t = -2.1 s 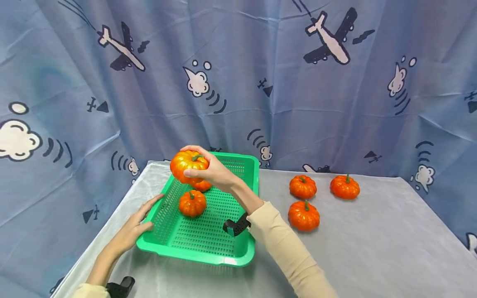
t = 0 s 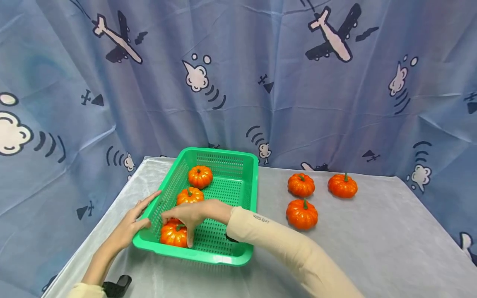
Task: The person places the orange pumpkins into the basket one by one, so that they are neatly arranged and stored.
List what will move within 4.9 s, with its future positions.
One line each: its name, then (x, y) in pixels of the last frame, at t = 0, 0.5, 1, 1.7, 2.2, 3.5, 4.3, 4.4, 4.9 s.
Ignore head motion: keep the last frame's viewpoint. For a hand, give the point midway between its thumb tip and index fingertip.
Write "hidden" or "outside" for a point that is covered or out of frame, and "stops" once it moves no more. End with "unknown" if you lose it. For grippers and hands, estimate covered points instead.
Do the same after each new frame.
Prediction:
small orange pumpkin: (343, 186) (343, 186) (343, 186) (343, 186) (343, 186) (336, 181) (326, 161) (321, 160) (292, 156)
right hand: (186, 237) (186, 221) (237, 192) (366, 185) (388, 194) (341, 176) (328, 157) (323, 156) (295, 152)

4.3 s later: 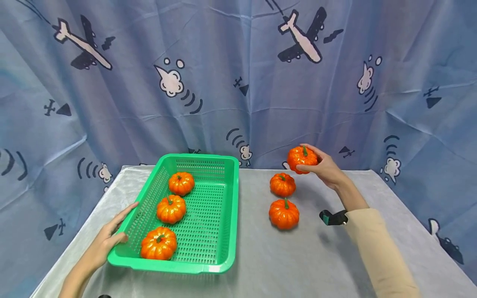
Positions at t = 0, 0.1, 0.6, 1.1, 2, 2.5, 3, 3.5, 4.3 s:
small orange pumpkin: (302, 160) (297, 158) (269, 156) (233, 160) (211, 175) (202, 180) (204, 185) (207, 190) (210, 190)
right hand: (306, 155) (300, 154) (273, 152) (238, 156) (215, 174) (205, 178) (208, 184) (211, 188) (214, 174)

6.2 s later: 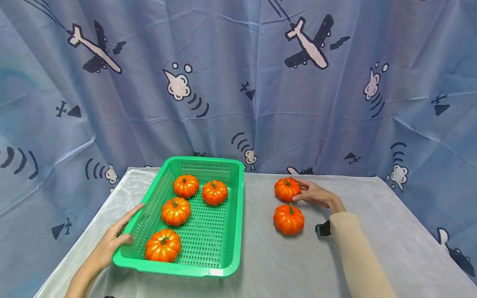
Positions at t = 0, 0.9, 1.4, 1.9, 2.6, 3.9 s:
small orange pumpkin: (287, 190) (281, 184) (288, 171) (276, 181) (244, 188) (208, 196)
right hand: (299, 187) (285, 181) (290, 169) (277, 180) (246, 187) (212, 196)

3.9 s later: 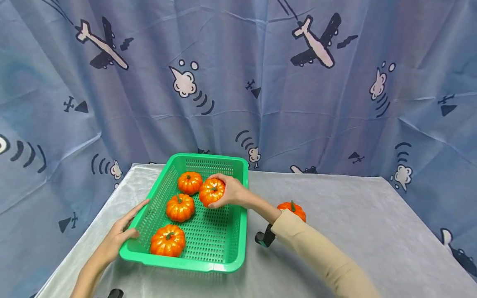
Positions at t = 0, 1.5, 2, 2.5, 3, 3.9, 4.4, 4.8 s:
small orange pumpkin: (213, 193) (215, 213) stops
small orange pumpkin: (292, 214) (292, 214) (292, 214) (292, 214) (292, 214) (292, 214) (286, 216) (294, 203)
right hand: (217, 193) (220, 211) (218, 203) (260, 183) (311, 203) (302, 209) (288, 213) (295, 203)

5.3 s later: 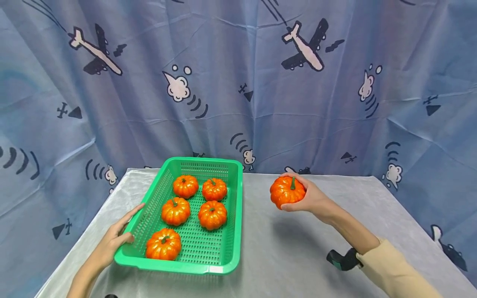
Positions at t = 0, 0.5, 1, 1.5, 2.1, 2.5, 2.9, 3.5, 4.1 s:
small orange pumpkin: (288, 192) (269, 190) (238, 191) (214, 209) (206, 215) (202, 218) (200, 221) (198, 227) (197, 235)
right hand: (288, 191) (269, 188) (238, 190) (215, 205) (206, 214) (201, 218) (200, 222) (199, 228) (202, 239)

